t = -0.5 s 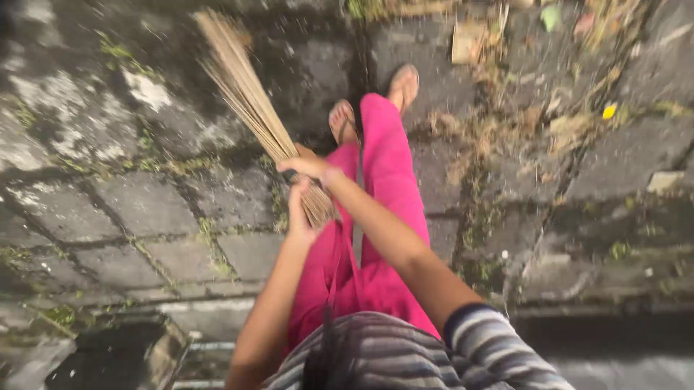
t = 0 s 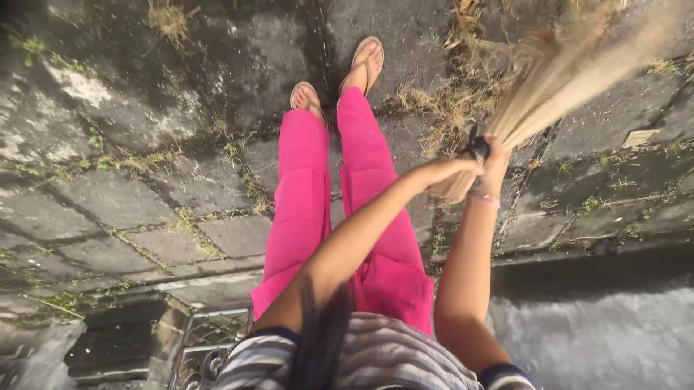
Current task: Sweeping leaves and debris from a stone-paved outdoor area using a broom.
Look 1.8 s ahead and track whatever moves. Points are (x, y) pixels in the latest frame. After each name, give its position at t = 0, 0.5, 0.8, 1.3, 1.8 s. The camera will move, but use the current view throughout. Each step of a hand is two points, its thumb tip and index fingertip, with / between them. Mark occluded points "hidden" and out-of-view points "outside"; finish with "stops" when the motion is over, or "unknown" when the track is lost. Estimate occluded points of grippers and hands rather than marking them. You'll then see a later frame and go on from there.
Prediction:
straw stick broom: (548, 95) (299, 59) (543, 59) outside outside
left hand: (473, 169)/(470, 173) (342, 128)/(362, 145) (529, 133)/(508, 119) (292, 66)/(313, 77) (510, 15)/(488, 17)
right hand: (471, 138)/(460, 134) (321, 110)/(319, 99) (521, 100)/(509, 99) (258, 16)/(259, 18) outside/(464, 8)

